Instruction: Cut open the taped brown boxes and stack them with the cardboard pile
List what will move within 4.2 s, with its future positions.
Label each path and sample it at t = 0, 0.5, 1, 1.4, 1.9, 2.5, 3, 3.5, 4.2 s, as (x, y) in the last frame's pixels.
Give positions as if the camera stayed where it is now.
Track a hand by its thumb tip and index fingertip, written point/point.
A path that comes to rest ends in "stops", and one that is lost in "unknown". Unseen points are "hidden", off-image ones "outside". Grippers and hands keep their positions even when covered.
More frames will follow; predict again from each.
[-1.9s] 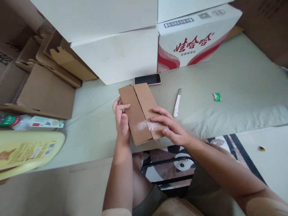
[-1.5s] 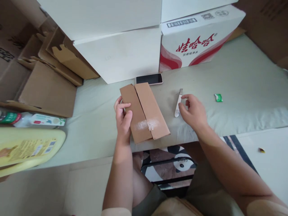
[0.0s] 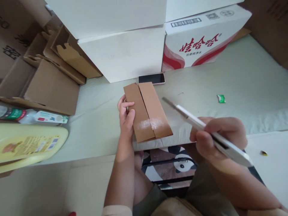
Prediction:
white utility knife: (209, 133) (177, 148) (179, 154) (176, 149) (183, 154) (184, 153) (200, 165) (204, 135) (178, 106)
left hand: (134, 110)/(133, 105) (134, 110)/(134, 106) (134, 110)/(137, 101) (133, 110)/(136, 102) stops
right hand: (189, 129)/(195, 133) (169, 143)/(163, 144) (171, 149)/(160, 144) (168, 145)/(158, 143) (174, 149)/(163, 147) (174, 149)/(163, 148) (188, 155)/(175, 156) (188, 132)/(176, 129) (173, 114)/(175, 104)

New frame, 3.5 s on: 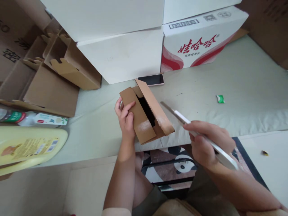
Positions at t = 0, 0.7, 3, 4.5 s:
small taped brown cardboard box: (146, 112) (145, 112) (149, 102) (154, 99)
white utility knife: (201, 136) (177, 107) (183, 102) hidden
left hand: (131, 112)/(133, 105) (130, 112)/(133, 104) (114, 123)/(127, 112) (134, 114)/(131, 109)
right hand: (187, 133)/(174, 131) (173, 115)/(175, 105) (174, 110)/(175, 102) (175, 109)/(180, 101)

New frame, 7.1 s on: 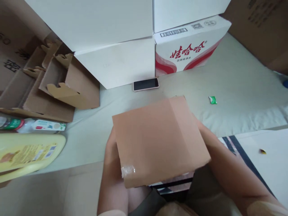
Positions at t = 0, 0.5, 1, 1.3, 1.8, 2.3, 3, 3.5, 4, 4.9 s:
small taped brown cardboard box: hidden hidden (157, 110) (162, 111) (180, 98) hidden hidden hidden hidden hidden
small taped brown cardboard box: (72, 82) (72, 82) (72, 82) (72, 82) (72, 82) (72, 82) (72, 82) (78, 86) (97, 98) (143, 109)

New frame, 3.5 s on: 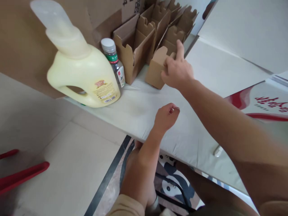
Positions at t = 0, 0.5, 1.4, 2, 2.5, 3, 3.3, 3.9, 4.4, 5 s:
small taped brown cardboard box: (166, 59) (182, 82) (216, 121) (210, 120) (209, 121) (210, 122) (210, 122) (208, 121) (199, 107) (208, 112)
left hand: (177, 108)/(176, 115) (162, 99)/(161, 98) (210, 106)/(200, 98) (206, 110)/(199, 97) (203, 109)/(202, 99) (200, 108)/(206, 106) (200, 108)/(206, 106) (194, 107)/(202, 105) (178, 100)/(180, 97) (192, 104)/(188, 109)
right hand: (161, 74)/(163, 70) (211, 96)/(210, 105) (250, 145)/(255, 134) (240, 140)/(267, 130) (240, 142)/(244, 135) (240, 142)/(240, 135) (240, 142)/(239, 135) (250, 143)/(248, 130) (245, 143)/(227, 124) (254, 151)/(249, 130)

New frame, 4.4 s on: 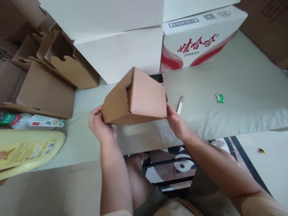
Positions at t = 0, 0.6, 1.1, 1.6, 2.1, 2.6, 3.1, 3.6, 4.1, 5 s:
white utility knife: (180, 106) (180, 106) (180, 106) (180, 106) (179, 112) (178, 107) (206, 101) (198, 109) (185, 120) (175, 119)
small taped brown cardboard box: (135, 99) (142, 99) (151, 107) (145, 112) (145, 111) (146, 112) (160, 119) stops
left hand: (102, 113)/(104, 107) (118, 106)/(129, 107) (140, 116)/(140, 124) (130, 114)/(134, 103) (129, 114)/(133, 103) (130, 115)/(134, 103) (145, 120)/(151, 107) stops
right hand: (171, 114)/(160, 100) (168, 123)/(159, 104) (168, 117)/(161, 111) (167, 116)/(156, 112) (175, 111)/(177, 103) (179, 109)/(173, 98) (193, 87)/(183, 94) (172, 99)/(176, 103) (162, 112)/(166, 111) (163, 115)/(162, 109)

